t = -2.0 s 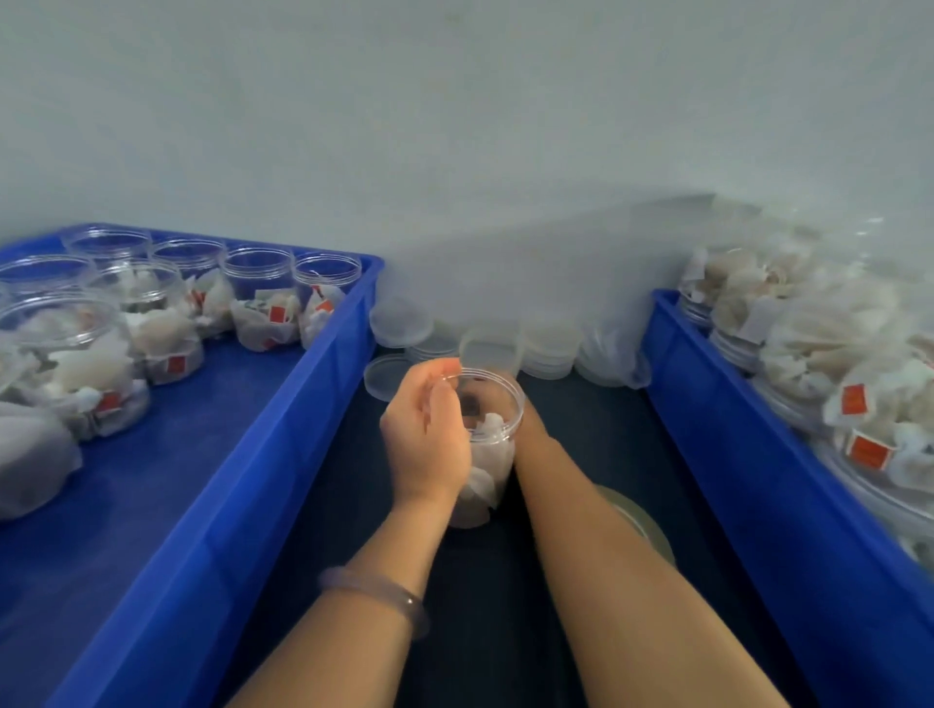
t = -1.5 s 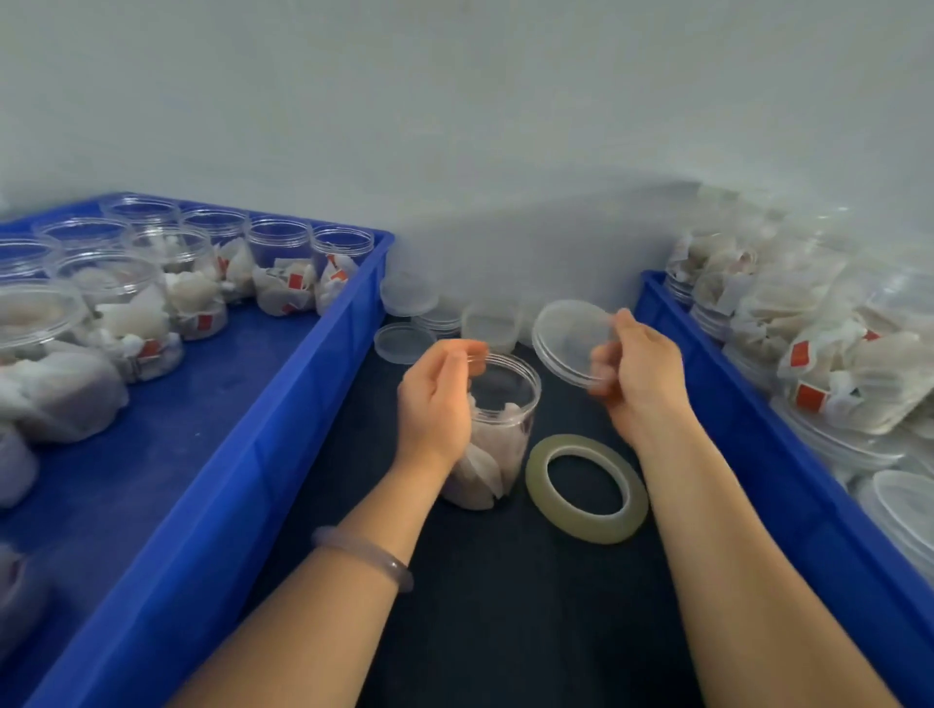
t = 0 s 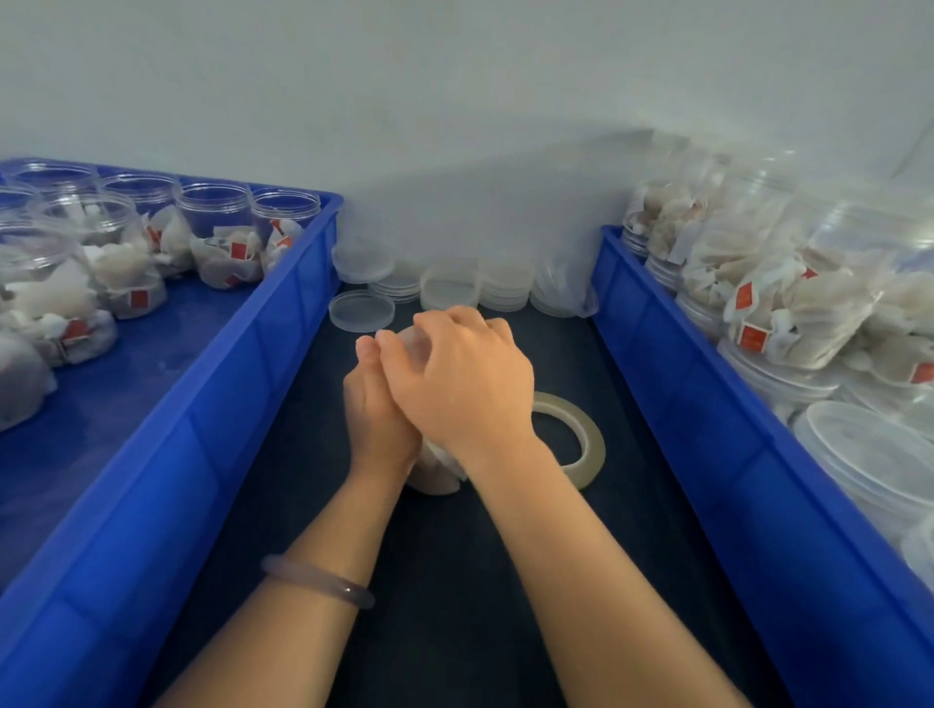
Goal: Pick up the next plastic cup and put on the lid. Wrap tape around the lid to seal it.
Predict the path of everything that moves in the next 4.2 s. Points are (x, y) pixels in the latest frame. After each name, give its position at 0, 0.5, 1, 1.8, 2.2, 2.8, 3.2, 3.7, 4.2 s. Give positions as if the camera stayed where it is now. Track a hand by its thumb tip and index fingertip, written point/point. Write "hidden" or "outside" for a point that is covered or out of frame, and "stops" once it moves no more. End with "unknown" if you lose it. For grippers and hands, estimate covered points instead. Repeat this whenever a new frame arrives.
clear plastic cup of tea bags: (433, 453) (440, 433) (452, 444) (424, 392) stops
translucent plastic lid: (416, 347) (437, 368) (450, 371) (426, 343) stops
roll of clear tape: (555, 442) (555, 442) (555, 442) (520, 437) (519, 444) (511, 456) (507, 466) (509, 457) (515, 421)
left hand: (377, 330)/(424, 369) (360, 334)/(448, 351) (373, 352)/(464, 381) (484, 434)/(491, 428) (498, 458)/(493, 405) (469, 452)/(477, 436) (461, 447)/(468, 468) (479, 461)/(479, 426) (460, 426)/(473, 436)
right hand: (379, 333)/(415, 321) (396, 425)/(419, 322) (402, 426)/(410, 328) (492, 477)/(490, 461) (488, 491)/(486, 443) (481, 507)/(472, 459) (482, 519)/(469, 473) (482, 508)/(473, 460) (499, 443)/(490, 435)

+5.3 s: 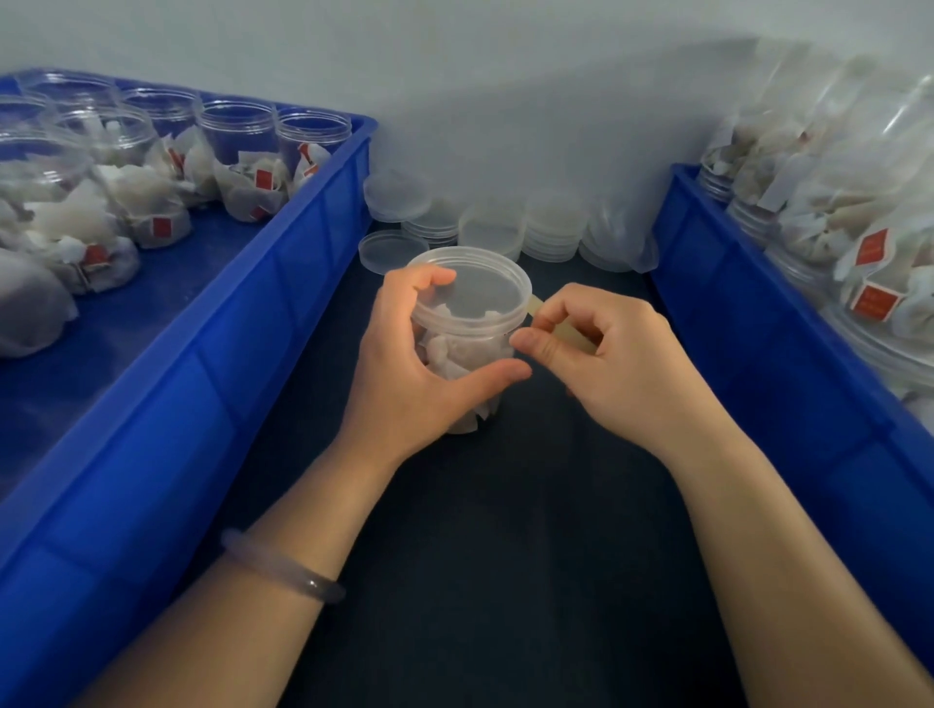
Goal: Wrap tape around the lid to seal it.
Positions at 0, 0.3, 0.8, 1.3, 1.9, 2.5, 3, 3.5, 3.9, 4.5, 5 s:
clear plastic cup of tea bags: (467, 352) (467, 353) (462, 356) (436, 400) (454, 430) (434, 384) (445, 423) (461, 393) (439, 409) (456, 434) (432, 404)
translucent plastic lid: (470, 288) (470, 289) (467, 291) (435, 299) (459, 312) (431, 304) (453, 319) (465, 305) (442, 311) (470, 332) (438, 311)
roll of clear tape: (566, 331) (564, 331) (559, 336) hidden hidden (529, 356) (555, 347) (558, 335) (555, 348) (606, 396) (549, 357)
left hand: (522, 365)/(453, 276) (520, 361)/(451, 275) (497, 337)/(449, 271) (438, 325)/(417, 283) (439, 339)/(443, 288) (479, 359)/(413, 265) (468, 344)/(465, 310) (490, 336)/(438, 273) (469, 343)/(431, 286) (483, 352)/(455, 289) (469, 353)/(421, 278)
right hand: (508, 332)/(531, 348) (505, 332)/(531, 349) (498, 329)/(520, 345) (501, 329)/(502, 341) (532, 320)/(499, 318) (451, 385)/(454, 312) (534, 354)/(496, 309) (462, 359)/(461, 312) (509, 382)/(485, 284) (508, 368)/(464, 333) (510, 395)/(481, 288)

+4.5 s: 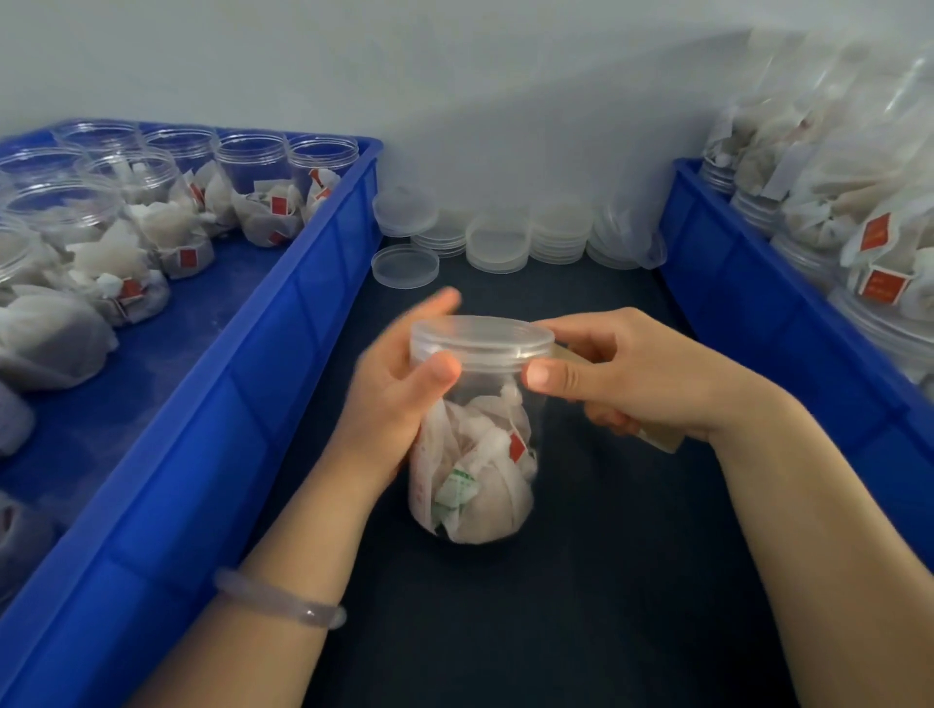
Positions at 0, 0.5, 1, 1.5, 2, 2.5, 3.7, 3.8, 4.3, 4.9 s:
clear plastic cup of tea bags: (474, 438) (449, 411) (486, 451) (456, 428) (467, 440) (475, 431) (451, 356) stops
translucent plastic lid: (482, 340) (450, 322) (493, 357) (459, 336) (479, 351) hidden (448, 291) stops
roll of clear tape: (613, 394) (557, 360) (609, 393) (567, 361) (590, 368) (623, 348) (580, 401) stops
left hand: (494, 360)/(466, 300) (481, 360)/(432, 291) (513, 403)/(499, 327) (500, 382)/(440, 268) (520, 436)/(491, 303) (522, 386)/(521, 311) (380, 261)/(429, 276) (381, 265)/(436, 278) (376, 276)/(433, 277) (376, 276)/(439, 283)
right hand: (518, 373)/(476, 342) (521, 399)/(490, 298) (522, 415)/(473, 336) (530, 385)/(491, 333) (524, 404)/(498, 329) (516, 402)/(528, 270) (485, 365)/(517, 297) (471, 341)/(502, 280) (509, 329)/(503, 314) (517, 329)/(514, 334)

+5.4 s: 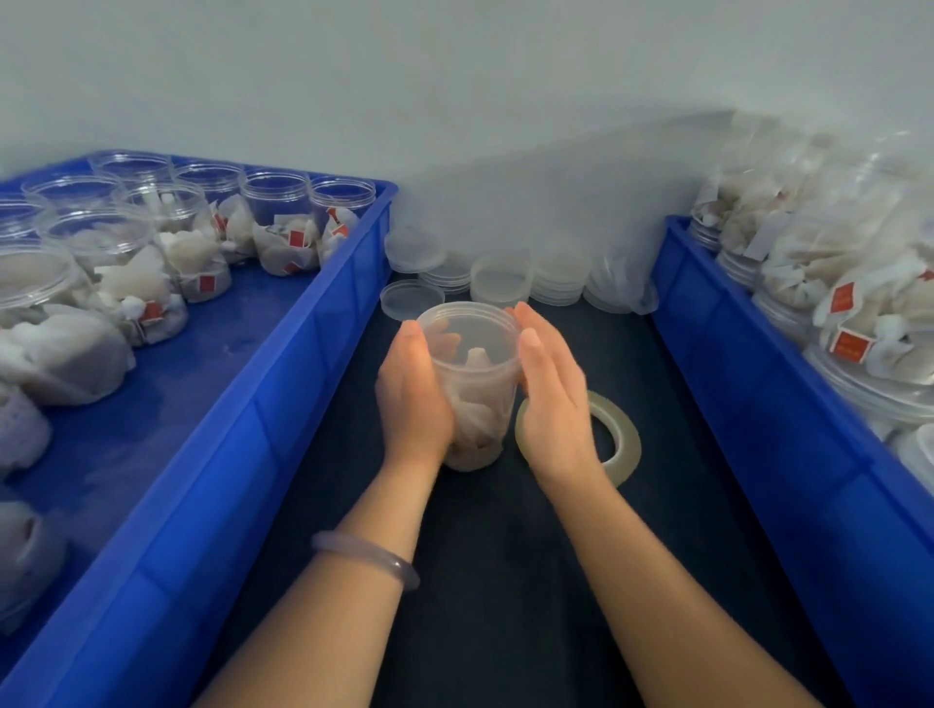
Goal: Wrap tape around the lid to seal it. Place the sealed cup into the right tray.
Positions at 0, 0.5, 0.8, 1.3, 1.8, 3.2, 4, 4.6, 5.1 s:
clear plastic cup of tea bags: (473, 397) (467, 422) (545, 399) outside outside outside outside outside outside
translucent plastic lid: (468, 336) (472, 354) (559, 308) outside outside outside outside outside outside
left hand: (412, 322)/(457, 328) (440, 321)/(472, 307) (508, 279)/(571, 254) outside outside outside outside (915, 123)/(928, 125) (911, 124)/(924, 116)
right hand: (514, 326)/(507, 303) (485, 334)/(495, 308) (605, 307)/(584, 260) outside unknown

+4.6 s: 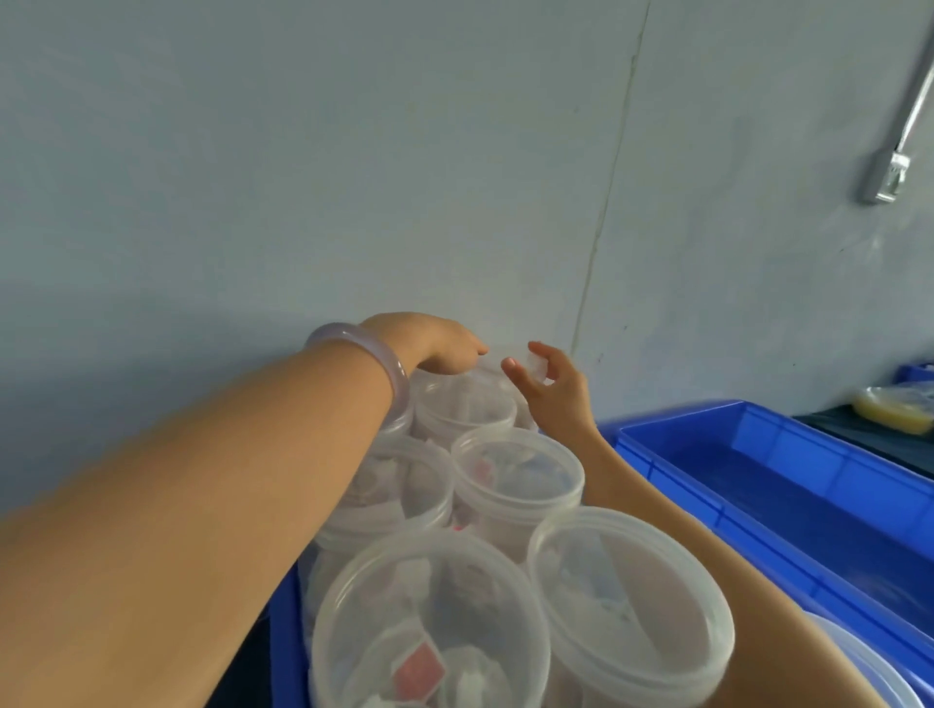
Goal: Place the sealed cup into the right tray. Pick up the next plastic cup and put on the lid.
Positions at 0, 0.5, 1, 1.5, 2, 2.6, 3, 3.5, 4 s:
translucent plastic lid: (515, 359) (496, 361) hidden hidden hidden hidden hidden hidden hidden
left hand: (464, 353)/(483, 345) (460, 355)/(477, 338) (316, 276)/(363, 211) unknown
right hand: (502, 359)/(527, 344) (490, 390)/(510, 339) (313, 313)/(348, 223) unknown

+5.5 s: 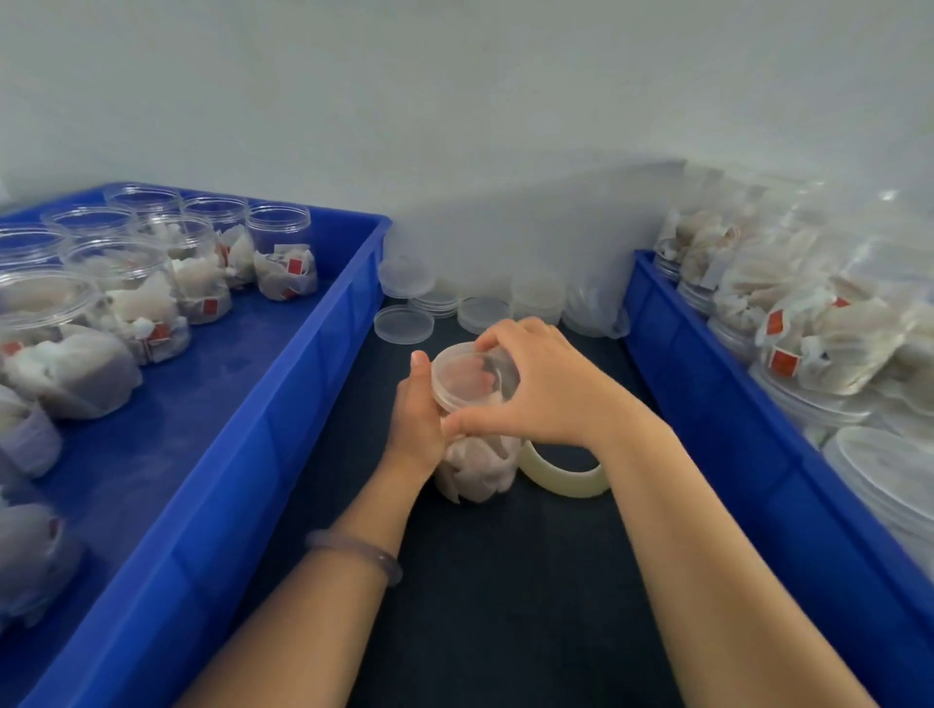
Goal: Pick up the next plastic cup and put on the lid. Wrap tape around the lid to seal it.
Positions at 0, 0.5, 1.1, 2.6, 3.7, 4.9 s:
roll of clear tape: (566, 457) (566, 457) (547, 451) (556, 449) (548, 446) (553, 369)
clear plastic cup of tea bags: (477, 441) (476, 436) (463, 388) stops
translucent plastic lid: (473, 375) (471, 371) (466, 343) stops
left hand: (444, 347)/(479, 374) (417, 346)/(481, 382) (530, 448)/(521, 404) (523, 464)/(520, 452) (511, 450)/(514, 466) (522, 432)/(473, 317)
right hand: (439, 426)/(463, 351) (428, 385)/(468, 319) (510, 497)/(524, 465) (493, 510)/(523, 458) (504, 492)/(523, 446) (519, 384)/(524, 396)

